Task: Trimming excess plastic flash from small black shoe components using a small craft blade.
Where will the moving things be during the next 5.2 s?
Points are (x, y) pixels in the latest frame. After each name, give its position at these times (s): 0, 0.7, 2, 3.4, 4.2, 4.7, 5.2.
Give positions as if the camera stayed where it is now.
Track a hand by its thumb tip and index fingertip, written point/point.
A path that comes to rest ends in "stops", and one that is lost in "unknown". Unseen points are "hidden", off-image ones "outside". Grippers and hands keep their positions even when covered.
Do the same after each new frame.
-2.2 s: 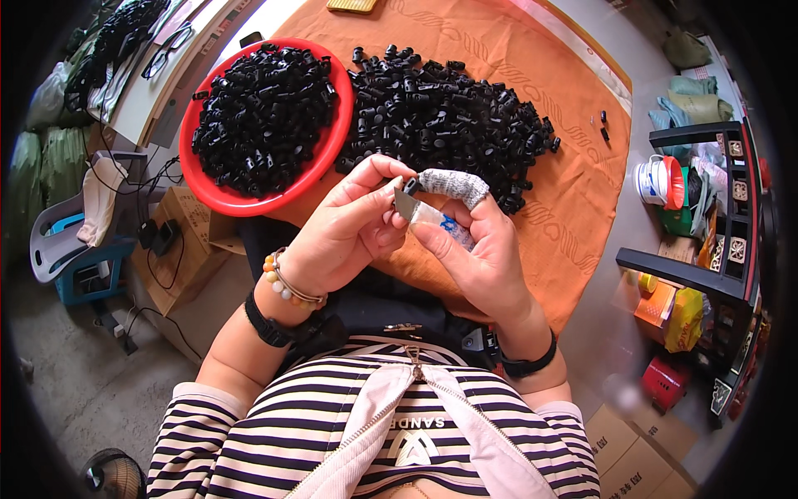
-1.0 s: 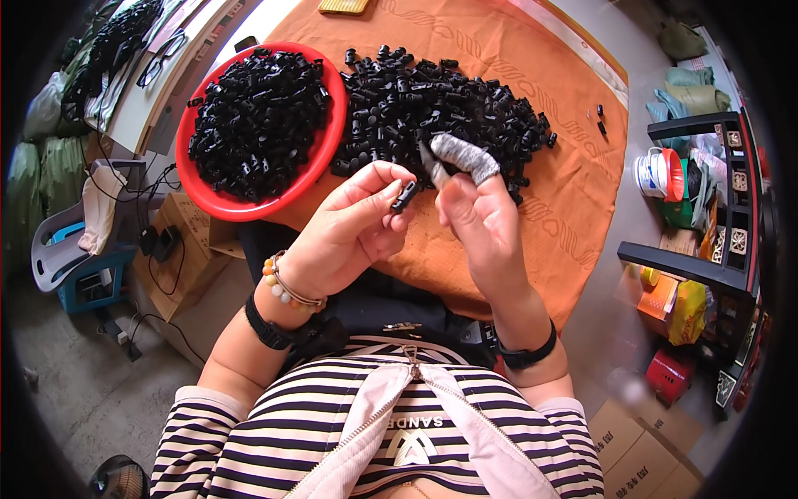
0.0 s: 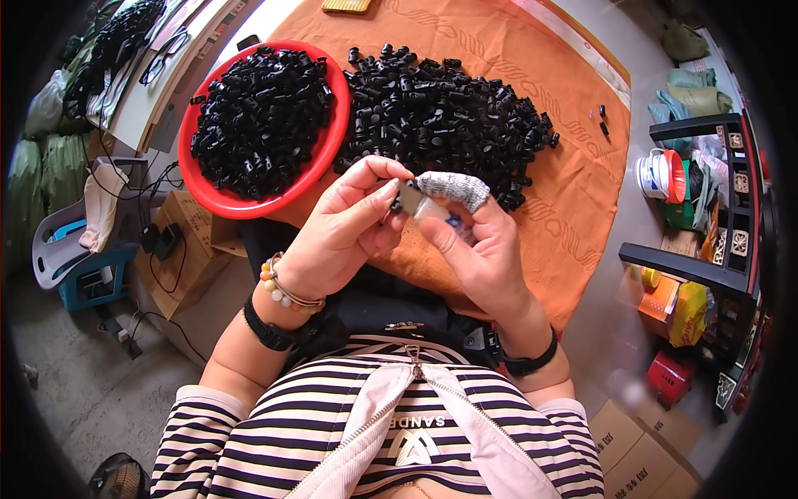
craft blade with taped handle: (433, 211) (449, 156) (473, 185) (445, 208) (445, 209) (447, 215) (434, 227)
small black plastic component: hidden hidden hidden (422, 203) (413, 214) (391, 211) (412, 236)
left hand: (388, 181)/(404, 173) (391, 187)/(410, 179) (284, 152)/(286, 135) (383, 190)/(390, 187) (394, 206)/(404, 203) (379, 211)/(400, 201) (395, 225)/(418, 221)
right hand: (428, 224)/(429, 182) (443, 169)/(458, 129) (460, 193)/(502, 156) (430, 217)/(463, 165) (417, 233)/(434, 182) (428, 235)/(451, 179) (415, 239)/(431, 189)

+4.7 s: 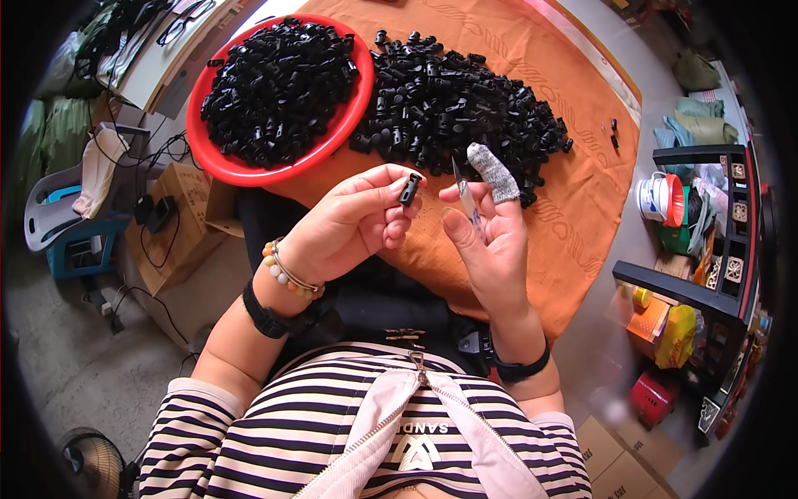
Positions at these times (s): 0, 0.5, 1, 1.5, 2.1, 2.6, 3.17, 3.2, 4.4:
craft blade with taped handle: (466, 198) (453, 209) (438, 218) (419, 251) (412, 255) (409, 257) (412, 243) (414, 243) (404, 242)
small black plastic component: (409, 190) (429, 216) (413, 237) (398, 223) (391, 226) (392, 228) (384, 228) (385, 226) (384, 213)
left hand: (397, 187)/(419, 180) (413, 203)/(436, 202) (409, 219)/(428, 223) (386, 204)/(403, 211) (380, 205)/(391, 214) (380, 209)/(389, 220) (380, 203)/(391, 214) (379, 203)/(390, 213) (374, 197)/(387, 202)
right hand: (447, 216)/(472, 164) (433, 219)/(452, 172) (417, 234)/(431, 181) (412, 260)/(424, 210) (405, 268)/(412, 229) (405, 270)/(406, 235) (416, 259)/(410, 225) (419, 256)/(411, 222) (399, 252)/(404, 217)

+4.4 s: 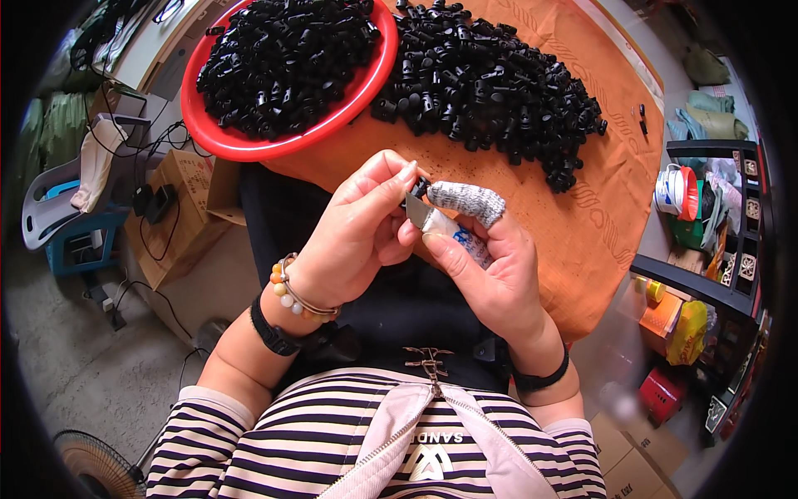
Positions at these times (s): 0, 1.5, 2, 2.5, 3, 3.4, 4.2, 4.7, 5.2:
craft blade with taped handle: (441, 226) (460, 178) (526, 161) (501, 189) (480, 198) (454, 223) stops
small black plastic component: hidden hidden hidden (481, 183) (427, 186) stops
left hand: (405, 171)/(420, 178) (409, 175)/(421, 188) (255, 90)/(283, 55) (443, 190)/(451, 179) (418, 171)/(441, 177) (414, 167)/(428, 171) (413, 172)/(422, 174) (417, 168)/(423, 177) (417, 168)/(420, 177)
right hand: (436, 238)/(441, 196) (437, 187)/(450, 145) (511, 166)/(544, 134) (482, 197)/(516, 145) (482, 215)/(488, 166) (447, 238)/(450, 197) stops

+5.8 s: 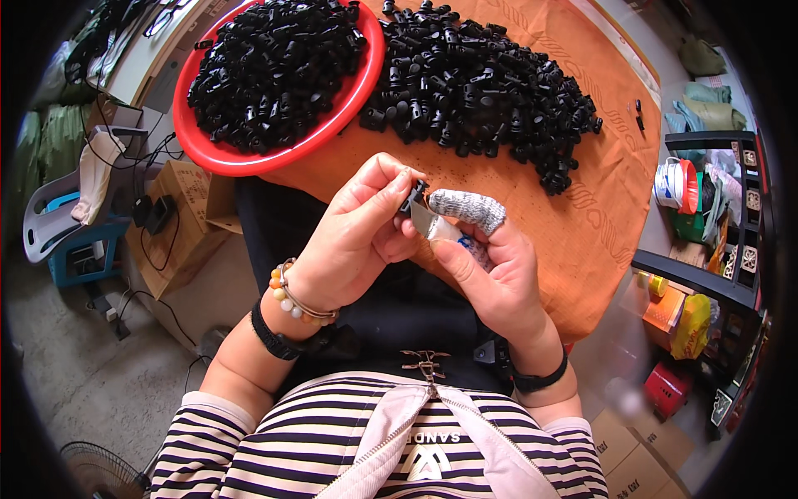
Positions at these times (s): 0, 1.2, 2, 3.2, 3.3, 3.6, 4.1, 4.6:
craft blade with taped handle: (445, 232) (468, 202) (462, 182) (473, 191) (473, 189) (479, 182) (567, 188) (560, 184)
small black plastic component: (413, 198) (416, 203) (415, 201) (424, 203) (428, 205) (375, 170) hidden hidden
left hand: (402, 178)/(410, 185) (405, 182)/(418, 188) (404, 181)/(416, 188) (416, 183)/(426, 188) (419, 185)/(428, 189) (360, 154)/(377, 146) (276, 113)/(294, 82) (402, 184)/(420, 167)
right hand: (443, 245)/(441, 206) (475, 218)/(462, 177) (470, 191)/(467, 149) (460, 203)/(468, 153) (458, 202)/(466, 152) (462, 196)/(471, 156) (547, 191)/(584, 165) (553, 190)/(584, 162)

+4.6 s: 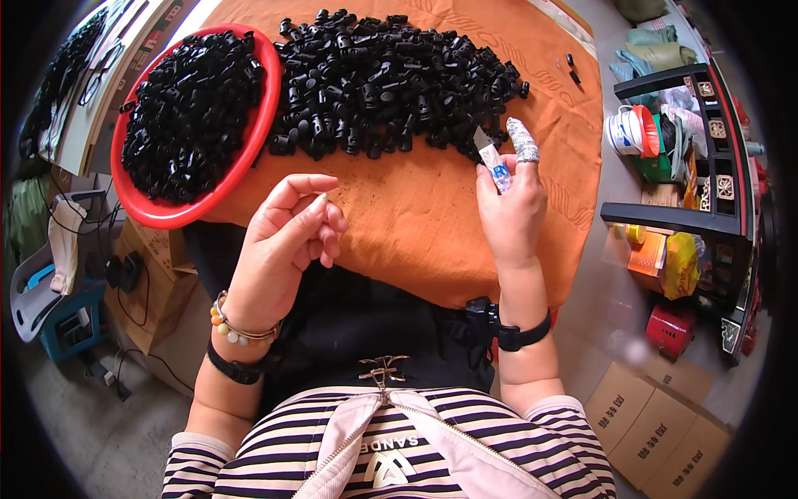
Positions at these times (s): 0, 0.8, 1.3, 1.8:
craft blade with taped handle: (493, 160) (474, 167) (403, 199) (383, 233)
small black plastic component: hidden (450, 176) (366, 220) (347, 205)
left hand: (315, 203)/(332, 180) (352, 216)/(363, 200) (349, 215)/(371, 196) (326, 203)/(352, 185)
right hand: (487, 168)/(514, 131) (454, 181)/(476, 124) (381, 220)/(385, 156) (379, 247)/(378, 199)

